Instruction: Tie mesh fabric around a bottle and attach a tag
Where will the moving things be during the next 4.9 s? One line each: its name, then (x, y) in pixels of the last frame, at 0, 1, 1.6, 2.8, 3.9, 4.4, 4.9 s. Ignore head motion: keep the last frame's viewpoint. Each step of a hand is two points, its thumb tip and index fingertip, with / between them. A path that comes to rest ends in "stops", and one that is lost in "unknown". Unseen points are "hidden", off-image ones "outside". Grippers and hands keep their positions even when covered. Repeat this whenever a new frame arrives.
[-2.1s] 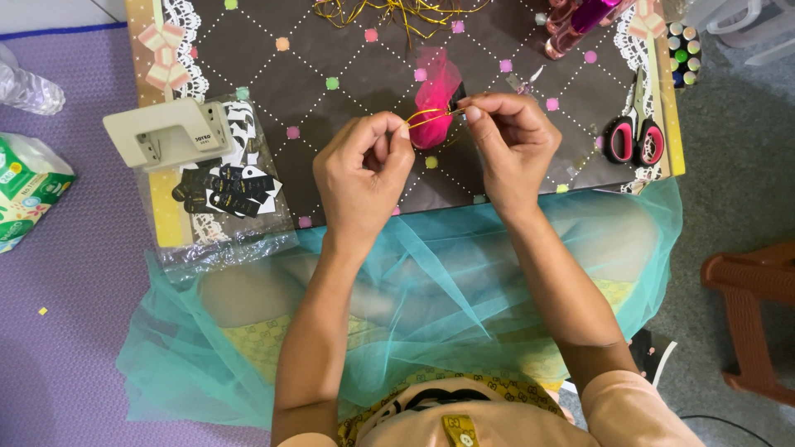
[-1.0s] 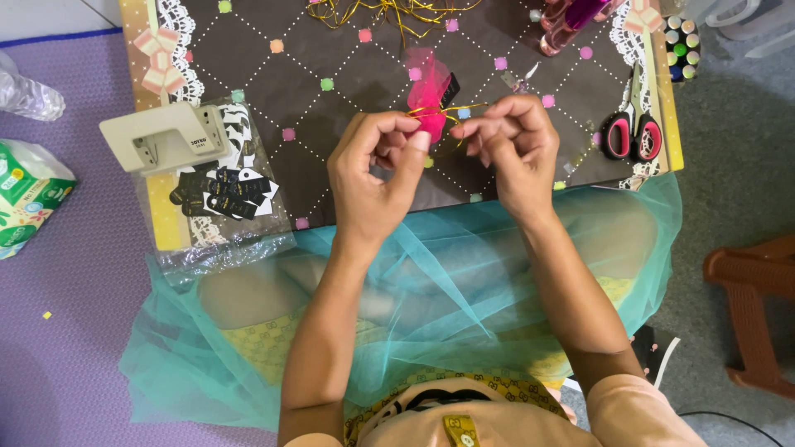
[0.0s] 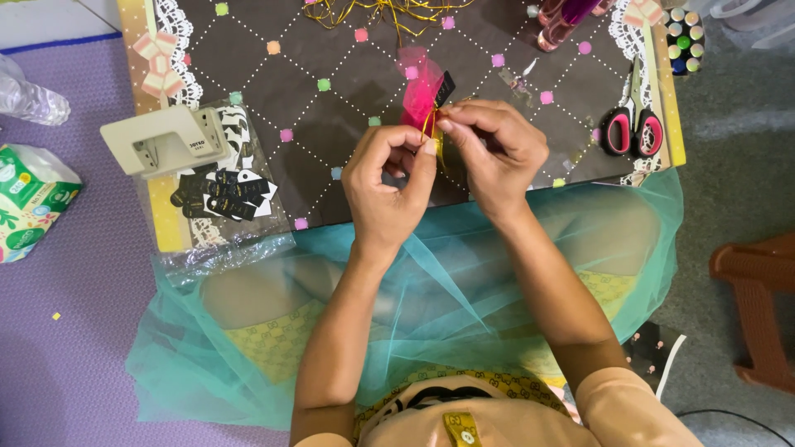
left hand: (426, 141)/(423, 142) (426, 136)/(428, 124) (426, 135)/(426, 122) (413, 155)/(420, 142) (424, 134)/(427, 126) stops
right hand: (440, 119)/(451, 115) (436, 122)/(433, 118) (437, 123)/(434, 120) (440, 121)/(436, 120) (437, 121)/(432, 120) (447, 122)/(443, 117) (442, 124)/(463, 106)

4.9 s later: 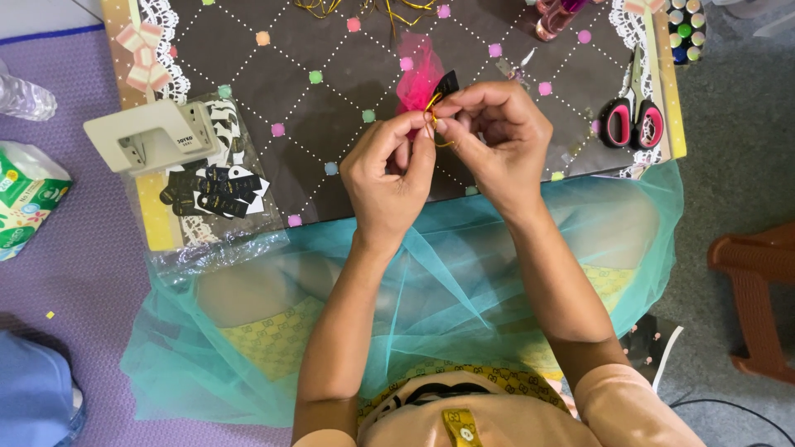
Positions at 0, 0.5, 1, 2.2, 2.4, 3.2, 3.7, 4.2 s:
pink mesh-wrapped bottle with black tag: (419, 91) (420, 94) (420, 97) (417, 101) (417, 101) (391, 76) outside outside
gold twist tie: (432, 113) (434, 111) (427, 105) (423, 104) (423, 104) (394, 61) outside hidden
left hand: (422, 126)/(427, 119) (416, 134)/(424, 121) (413, 118)/(413, 124) (383, 130)/(387, 124) (369, 133)/(366, 112) (359, 131)/(350, 84) (355, 160)/(368, 158) (356, 162)/(364, 158)
right hand: (438, 119)/(459, 101) (446, 118)/(470, 120) (458, 101)/(489, 117) (504, 84)/(535, 98) (476, 104)/(494, 96) (382, 119)/(398, 105) (203, 8)/outside outside

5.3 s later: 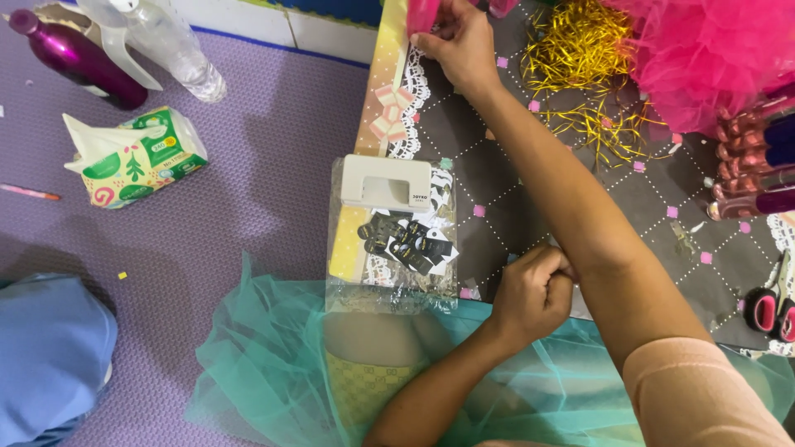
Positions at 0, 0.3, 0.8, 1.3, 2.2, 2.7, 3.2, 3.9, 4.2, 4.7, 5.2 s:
pink mesh fabric sheet: hidden hidden hidden hidden hidden hidden hidden (666, 297) (647, 311) (635, 320) (723, 305)
left hand: (552, 276)/(565, 282) (558, 276)/(574, 282) (607, 275)/(629, 275) (657, 291)/(659, 272) (749, 55)/(764, 43) unknown
right hand: (412, 38)/(420, 17) (438, 57)/(453, 27) (584, 207)/(595, 209) (731, 258)/(743, 243) (709, 279)/(705, 272) (701, 281)/(705, 273) (699, 282)/(704, 273) (751, 409)/outside (641, 352)/(698, 329) (720, 356)/(707, 343) (745, 361)/(792, 321)

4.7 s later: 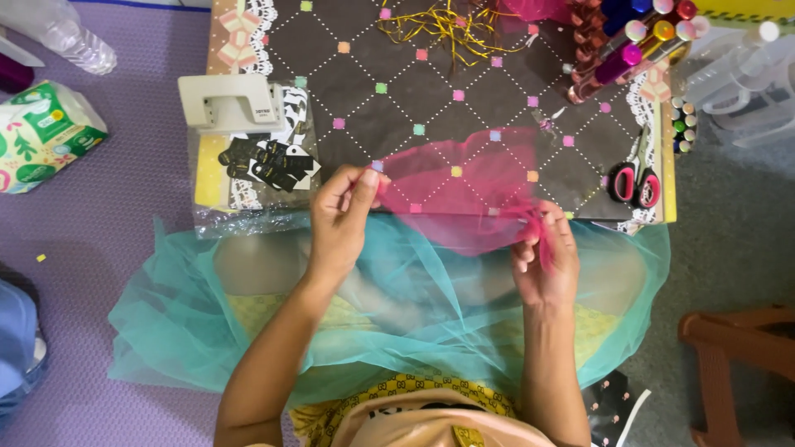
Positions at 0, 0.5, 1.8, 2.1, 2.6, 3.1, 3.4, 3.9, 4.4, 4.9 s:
pink mesh fabric sheet: (460, 189) (494, 143) (550, 159) (521, 145) (483, 156) (485, 153) (470, 148) (476, 134) (443, 136) (469, 138)
left hand: (374, 175)/(387, 177) (406, 155)/(412, 149) (528, 216)/(519, 148) (433, 157)/(453, 150) (410, 164)/(402, 124) (483, 213)/(476, 206) (458, 195)/(440, 191) (458, 217)/(455, 134) (409, 234)/(398, 155) (459, 176)/(454, 139)
right hand: (553, 217)/(544, 208) (541, 202)/(577, 160) (562, 181)/(496, 198) (623, 163)/(576, 179) (576, 118)/(574, 115) (532, 174)/(525, 169) (498, 163)/(486, 153) (464, 135)/(455, 120) (452, 134)/(458, 93) (515, 121)/(500, 105)

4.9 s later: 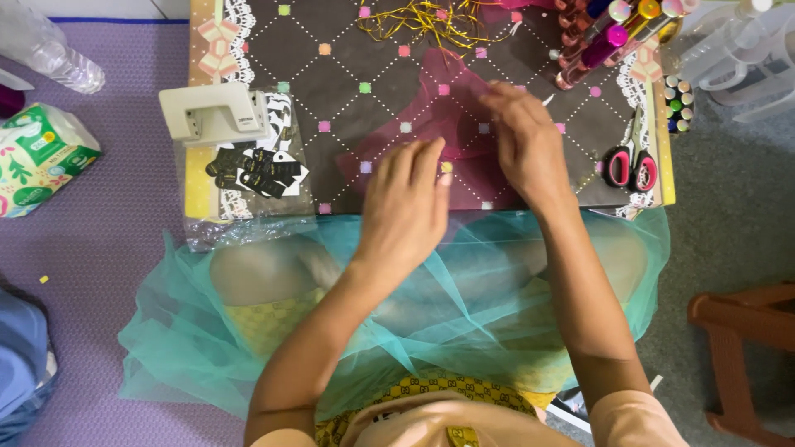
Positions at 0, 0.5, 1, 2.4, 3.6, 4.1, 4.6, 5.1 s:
pink mesh fabric sheet: (447, 137) (441, 143) (430, 146) (434, 135) (434, 135) (432, 143) (453, 144) (467, 144)
small bottle with magenta cap: (591, 57) (591, 57) (591, 57) (583, 76) (445, 117) (456, 120) stops
left hand: (442, 176)/(434, 138) (416, 183)/(431, 108) (411, 144)/(420, 99) (400, 155)/(392, 112) (431, 164)/(395, 103) (366, 77)/(344, 61) (416, 70)/(413, 59) (429, 73)/(442, 55)
right hand: (497, 115)/(481, 100) (462, 134)/(457, 116) (441, 147)/(453, 109) (576, 76)/(601, 57) (446, 122)/(452, 89) (472, 130)/(495, 78) (517, 221)/(515, 236) (531, 169)/(523, 180)

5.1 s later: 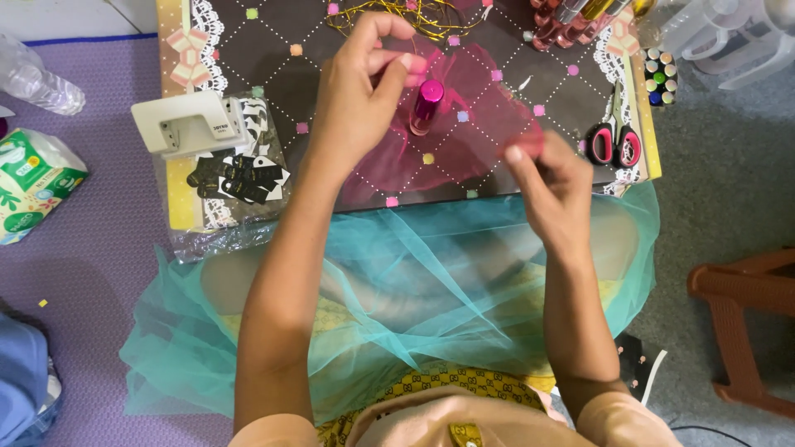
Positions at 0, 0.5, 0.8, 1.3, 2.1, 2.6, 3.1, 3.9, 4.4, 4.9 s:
pink mesh fabric sheet: (437, 130) (416, 114) (413, 113) (414, 119) (415, 120) (416, 118) (423, 117) (421, 113) (429, 114) (433, 113)
left hand: (397, 62)/(407, 42) (416, 73)/(443, 57) (431, 76)/(445, 50) (402, 74)/(438, 9) (401, 75)/(434, 13) (401, 70)/(430, 14) (408, 65)/(434, 47) (424, 61)/(426, 2) (421, 58)/(433, 32) (418, 62)/(431, 44)
right hand: (509, 151)/(503, 163) (441, 72)/(443, 85) (460, 51)/(422, 69) (445, 79)/(461, 51) (444, 98)/(441, 84) (426, 120)/(426, 93) (423, 131)/(415, 103) (423, 124)/(414, 88) (455, 100)/(446, 81) (503, 122)/(502, 116)

